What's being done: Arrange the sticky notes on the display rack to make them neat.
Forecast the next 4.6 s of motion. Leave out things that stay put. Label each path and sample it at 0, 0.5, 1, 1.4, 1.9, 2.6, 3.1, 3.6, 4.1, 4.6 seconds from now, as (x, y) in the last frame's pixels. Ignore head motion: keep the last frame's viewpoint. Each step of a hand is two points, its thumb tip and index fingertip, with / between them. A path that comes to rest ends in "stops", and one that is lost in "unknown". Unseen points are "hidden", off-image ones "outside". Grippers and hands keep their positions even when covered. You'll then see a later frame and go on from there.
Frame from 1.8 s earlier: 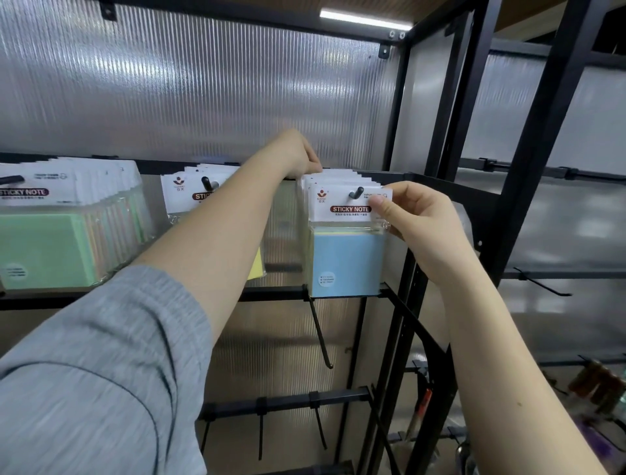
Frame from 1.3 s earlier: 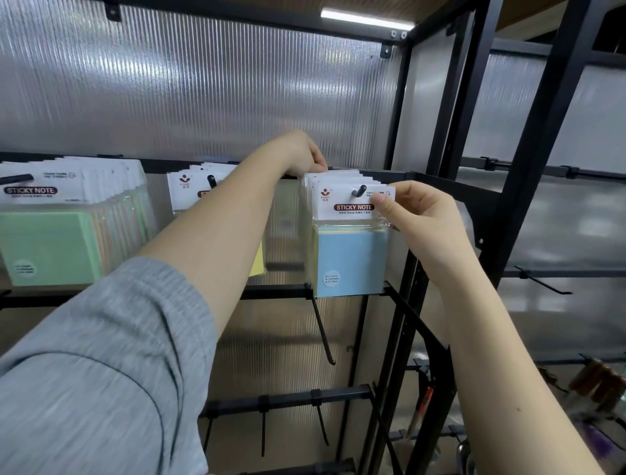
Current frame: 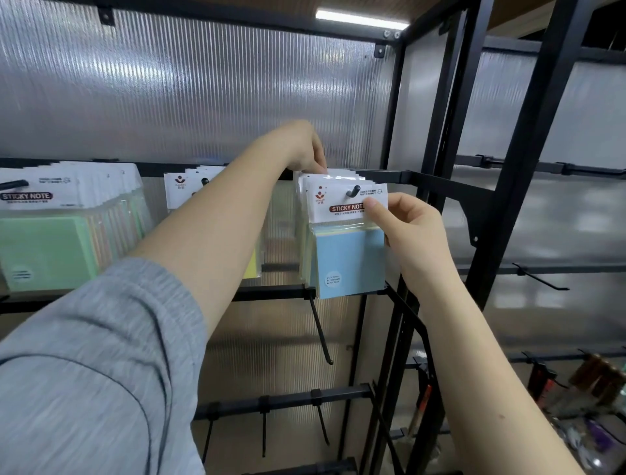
bunch of yellow sticky note packs: (191, 196) (191, 196) (191, 196) (191, 196) (191, 196) (222, 225) (224, 233) (222, 232) (216, 229) (215, 229)
left hand: (325, 173)/(324, 172) (348, 175)/(340, 175) (336, 181)/(342, 178) (330, 169)/(342, 171) (281, 124)/(290, 130) (213, 163)/(218, 171) (231, 167)/(233, 171) (231, 168)/(228, 172) (230, 168)/(223, 177) (230, 168)/(230, 172)
right hand: (364, 200)/(362, 208) (359, 207)/(364, 207) (361, 204)/(369, 207) (362, 203)/(378, 200) (350, 238)/(350, 247) (249, 189)/(253, 194) (247, 180)/(236, 204) (244, 185)/(229, 200) (244, 183)/(256, 210) (232, 175)/(228, 205)

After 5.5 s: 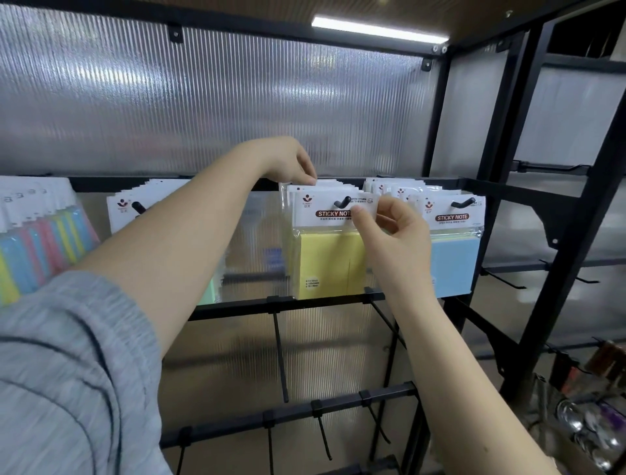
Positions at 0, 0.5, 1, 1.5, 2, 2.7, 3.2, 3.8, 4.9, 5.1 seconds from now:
bunch of green sticky note packs: (135, 206) (135, 206) (135, 206) (135, 206) (135, 206) (135, 206) (170, 248) (171, 252) (168, 250) (164, 250)
left hand: (315, 184)/(314, 184) (309, 176)/(311, 177) (304, 182)/(306, 183) (305, 183)/(306, 184) (298, 170)/(304, 174) (170, 165)/(180, 179) (164, 176)/(175, 179) (175, 188)/(174, 195) (179, 172)/(179, 178) (171, 182)/(175, 185)
right hand: (355, 204)/(357, 216) (351, 204)/(359, 217) (353, 205)/(356, 213) (354, 207)/(360, 215) (358, 215)/(384, 203) (216, 238)/(227, 219) (195, 204)/(191, 215) (193, 199)/(185, 215) (191, 201)/(187, 213) (186, 204)/(195, 208)

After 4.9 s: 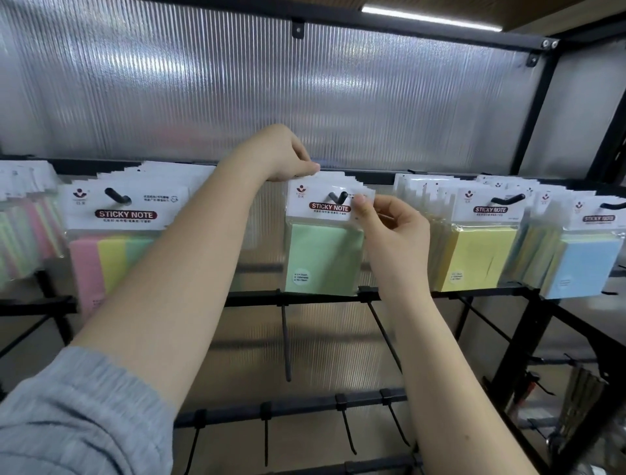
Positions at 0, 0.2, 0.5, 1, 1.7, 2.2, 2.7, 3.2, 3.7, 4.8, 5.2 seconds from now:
bunch of green sticky note packs: (326, 237) (327, 237) (326, 236) (328, 235) (334, 241) (337, 241) stops
left hand: (320, 164)/(313, 169) (320, 173)/(315, 176) (306, 178)/(307, 179) (293, 170)/(295, 165) (294, 150)/(301, 151) (310, 185)/(311, 181) (319, 186)/(328, 185) (260, 161)/(265, 166) (94, 160)/(108, 164) outside/(5, 208) outside
right hand: (356, 192)/(351, 203) (354, 195)/(356, 199) (353, 214)/(370, 210) (362, 205)/(373, 199) (369, 191)/(349, 215) (359, 215)/(375, 216) (383, 222)/(382, 228) (332, 249)/(329, 254) (197, 245)/(205, 232) (92, 242)/(85, 244) outside/(8, 235)

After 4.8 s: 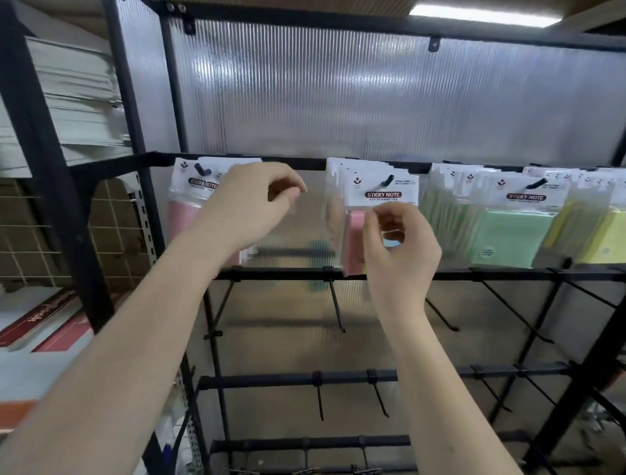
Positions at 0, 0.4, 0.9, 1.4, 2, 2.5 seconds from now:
bunch of pink sticky note packs: (194, 204) (194, 204) (194, 204) (216, 214) (213, 222) (216, 221)
left hand: (297, 187)/(310, 189) (175, 159)/(187, 155) (198, 131)/(209, 130) (234, 157)/(234, 158) (227, 152)/(232, 153) (226, 159)/(225, 165)
right hand: (372, 212)/(370, 213) (309, 210)/(307, 208) (247, 196)/(256, 192) (238, 188)/(242, 189) (234, 188)/(230, 192) (253, 201)/(250, 207)

